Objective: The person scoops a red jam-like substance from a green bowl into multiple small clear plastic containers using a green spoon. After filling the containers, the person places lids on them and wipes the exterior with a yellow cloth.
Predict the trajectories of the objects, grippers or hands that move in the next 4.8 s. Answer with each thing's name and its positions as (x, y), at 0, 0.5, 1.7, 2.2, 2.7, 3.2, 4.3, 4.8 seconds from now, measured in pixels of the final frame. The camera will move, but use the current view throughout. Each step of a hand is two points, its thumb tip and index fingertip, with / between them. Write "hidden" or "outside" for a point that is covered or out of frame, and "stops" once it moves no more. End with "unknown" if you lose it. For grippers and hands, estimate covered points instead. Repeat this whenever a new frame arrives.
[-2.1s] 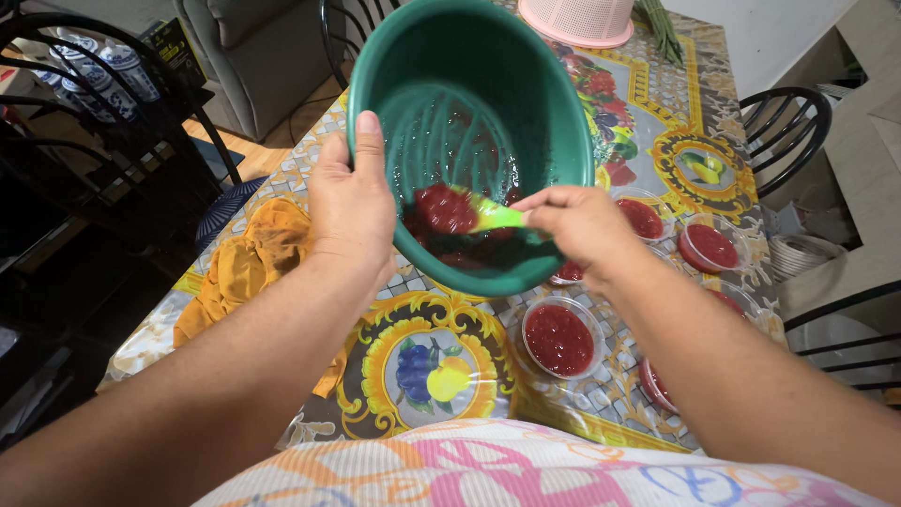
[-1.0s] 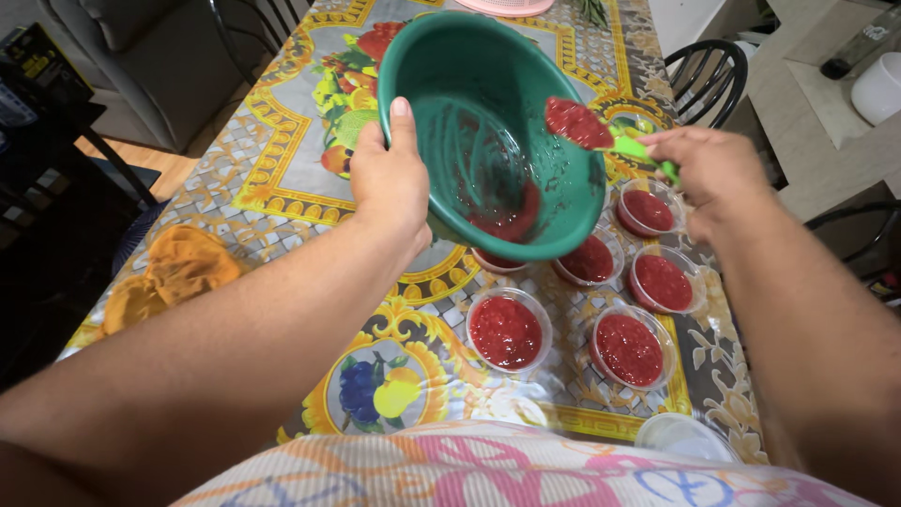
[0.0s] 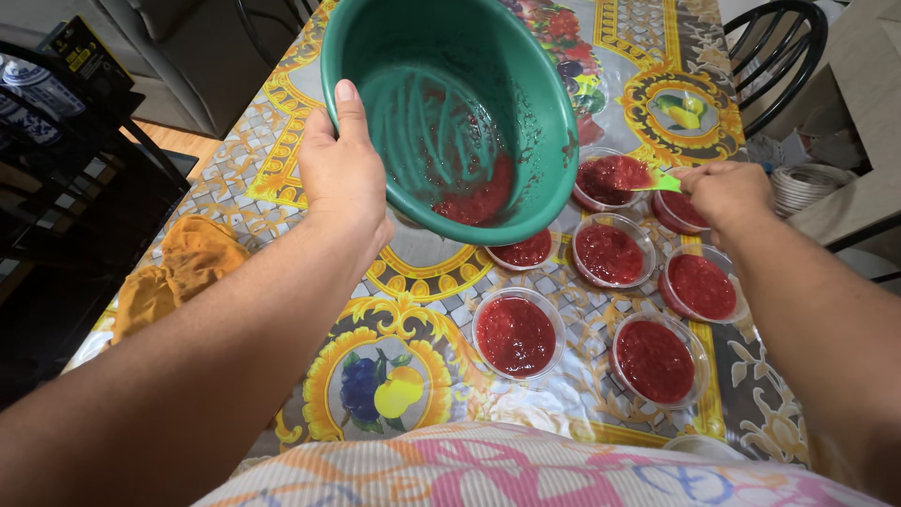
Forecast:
green plastic bowl: (449, 115) (450, 120) (415, 110) (446, 119) (445, 119) (452, 117) (493, 130) (499, 136)
lime green spoon: (656, 179) (657, 173) (678, 151) (649, 185) (755, 149) (758, 194) (748, 193) (732, 192)
left hand: (341, 86)/(364, 118) (340, 88)/(363, 122) (296, 91)/(326, 109) (329, 90)/(352, 123) (325, 89)/(354, 110) (331, 88)/(358, 105) (381, 97)/(403, 114) (391, 102)/(411, 120)
right hand: (686, 183)/(677, 177) (687, 178)/(680, 173) (709, 164)/(703, 158) (677, 189)/(673, 185) (793, 160)/(789, 157) (783, 208)/(793, 199) (759, 209)/(762, 201) (749, 211)/(749, 206)

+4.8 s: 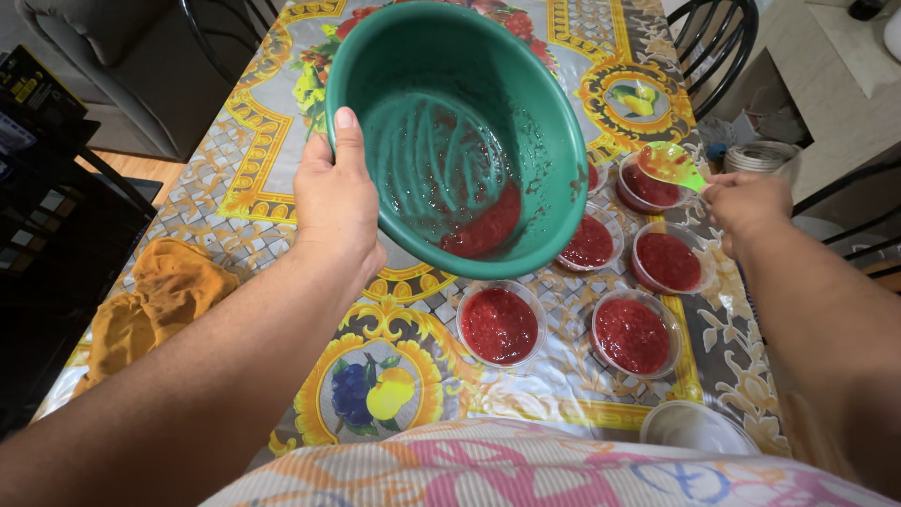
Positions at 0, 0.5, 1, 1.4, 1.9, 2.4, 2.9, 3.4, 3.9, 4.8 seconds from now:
green plastic bowl: (456, 139) (467, 143) (486, 144) (470, 142) (410, 171) (356, 201) (300, 182) (286, 166) (261, 143) (289, 152)
lime green spoon: (686, 173) (712, 140) (565, 123) (468, 220) (506, 225) (441, 251) (483, 170) (532, 145) (574, 197) (540, 194)
left hand: (342, 114)/(367, 130) (354, 112)/(370, 153) (358, 111)/(386, 134) (327, 109)/(353, 137) (272, 133)/(301, 163) (212, 166)/(250, 183) (140, 143)/(187, 175) (125, 134)/(170, 173) (95, 117)/(137, 165) (134, 128)/(173, 175)
right hand: (702, 190)/(702, 185) (738, 158)/(729, 163) (595, 134)/(590, 107) (537, 214)/(497, 212) (534, 221)/(524, 210) (485, 248)/(472, 243) (533, 183)/(521, 175) (581, 159)/(570, 149) (605, 201)/(603, 191) (565, 195)/(559, 188)

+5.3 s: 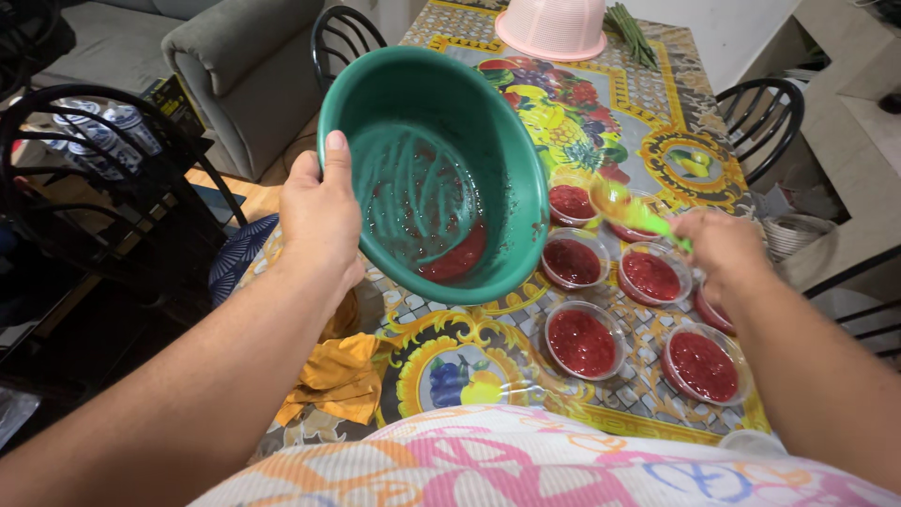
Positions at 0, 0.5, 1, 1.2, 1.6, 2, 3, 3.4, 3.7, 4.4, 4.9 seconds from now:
green plastic bowl: (432, 175) (461, 188) (476, 201) (485, 201) (529, 199) (507, 181) (479, 175) (477, 177) (477, 176) (463, 169) (462, 171)
lime green spoon: (639, 215) (527, 245) (489, 258) (527, 235) (660, 217) (719, 232) (688, 280) (695, 264) (695, 274) (698, 285) (723, 233)
left hand: (332, 138)/(351, 170) (364, 128)/(384, 146) (388, 139)/(405, 164) (397, 138)/(412, 166) (448, 145)/(456, 175) (429, 139)/(439, 161) (391, 139)/(397, 175) (389, 140)/(400, 170) (389, 139)/(400, 167) (373, 136)/(389, 161) (372, 134)/(387, 161)
right hand: (669, 224)/(666, 220) (560, 240)/(550, 230) (531, 260)/(521, 256) (573, 242)/(559, 236) (711, 231)/(699, 226) (770, 246)/(756, 240) (725, 284)/(723, 281) (729, 268)/(727, 262) (730, 280)/(731, 275) (734, 301)/(724, 296) (763, 249)/(751, 247)

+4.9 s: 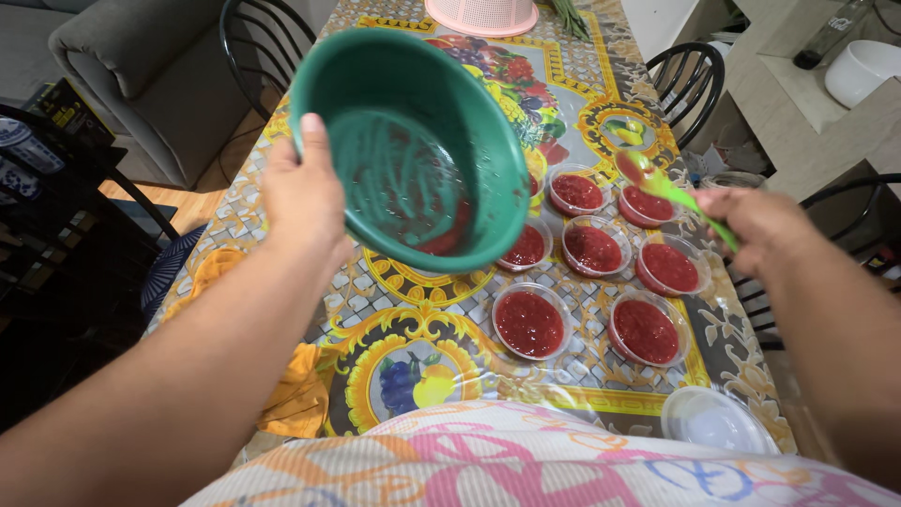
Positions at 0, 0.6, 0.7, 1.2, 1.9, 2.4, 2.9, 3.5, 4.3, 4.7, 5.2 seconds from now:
green plastic bowl: (410, 151) (512, 139) (523, 141) (550, 166) (566, 159) (554, 148) (560, 148) (561, 150) (608, 144) (568, 142) (545, 154)
lime green spoon: (664, 187) (572, 190) (559, 210) (511, 231) (722, 195) (716, 243) (699, 254) (717, 224) (668, 119) (562, 236) (547, 215)
left hand: (308, 118)/(329, 147) (403, 78)/(411, 117) (416, 76)/(423, 112) (460, 99)/(468, 125) (502, 116)/(505, 145) (492, 110)/(499, 134) (495, 117)/(498, 140) (489, 113)/(496, 137) (492, 98)/(508, 121) (449, 101)/(470, 115) (406, 109)/(430, 128)
right hand: (701, 198)/(691, 197) (609, 188)/(597, 177) (598, 202)/(583, 197) (553, 231)/(541, 228) (774, 212)/(761, 208) (748, 255)/(743, 246) (731, 260)/(726, 253) (745, 243)/(737, 240) (703, 163)/(685, 144) (631, 250)/(608, 232) (590, 236)/(576, 210)

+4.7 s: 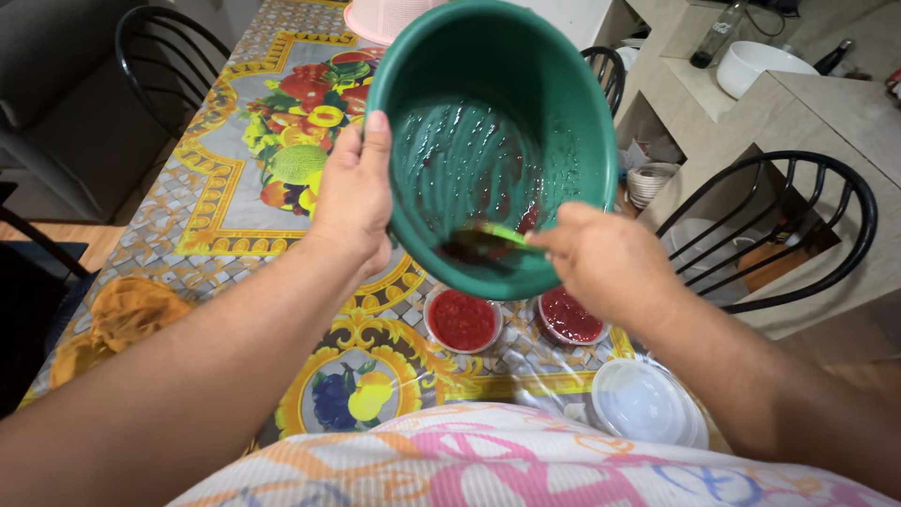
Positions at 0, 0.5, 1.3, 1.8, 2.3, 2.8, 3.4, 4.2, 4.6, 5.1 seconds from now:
green plastic bowl: (491, 148) (471, 161) (477, 151) (457, 142) (443, 136) (424, 126) (436, 111) (461, 121) (466, 132) (521, 167)
lime green spoon: (500, 238) (481, 218) (455, 136) (510, 115) (511, 133) (514, 165) (518, 169) (539, 154) (540, 192) (523, 253)
left hand: (374, 114)/(398, 127) (331, 124)/(359, 141) (316, 115)/(350, 128) (303, 104)/(338, 125) (282, 95)/(321, 122) (263, 80)/(287, 133) (296, 57)/(315, 108) (307, 72)/(333, 120) (325, 65)/(351, 103) (427, 86)/(419, 139)
right hand: (563, 246)/(541, 232) (522, 236)/(508, 212) (507, 176)/(485, 161) (568, 162)/(546, 143) (565, 175)/(544, 159) (564, 207)/(549, 190) (589, 185)/(552, 179) (584, 184)/(570, 165) (584, 198)/(570, 183) (566, 235)/(545, 229)

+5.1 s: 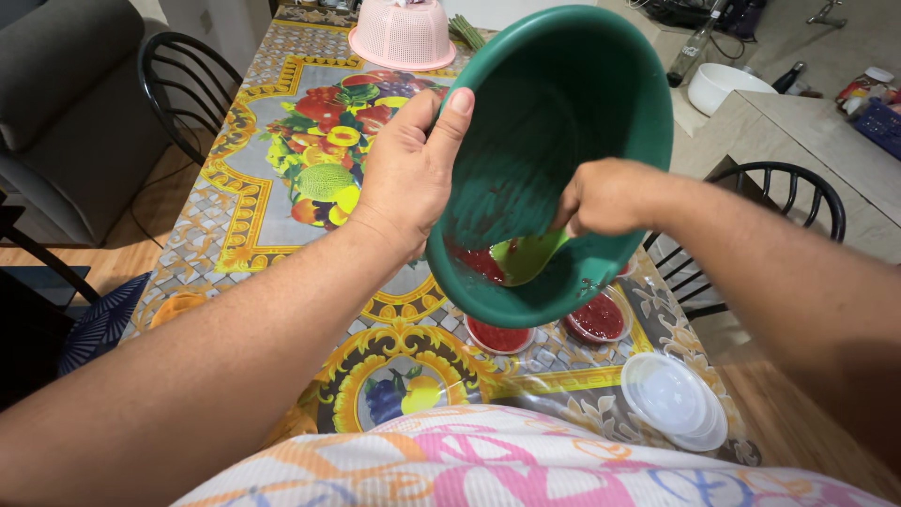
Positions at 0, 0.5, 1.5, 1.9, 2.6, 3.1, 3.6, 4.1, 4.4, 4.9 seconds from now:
green plastic bowl: (549, 166) (545, 193) (480, 171) (437, 160) (383, 154) stops
lime green spoon: (536, 252) (498, 244) (664, 303) (658, 309) (666, 270) (651, 196) (624, 172) (621, 149) (614, 175) (622, 171)
left hand: (465, 94)/(453, 143) (464, 126)/(468, 157) (407, 125)/(411, 163) (354, 119)/(365, 155) (290, 124)/(312, 152) (284, 128)/(309, 158) (284, 136)/(304, 175) (292, 140)/(316, 161) (294, 137)/(318, 157) (290, 141)/(316, 152)
right hand: (578, 234)/(556, 229) (543, 249)/(525, 238) (705, 318)/(691, 305) (699, 330)/(686, 316) (706, 290)/(692, 279) (672, 208)/(671, 199) (647, 185)/(640, 173) (645, 162)/(640, 146) (643, 192)/(632, 170) (644, 184)/(642, 187)

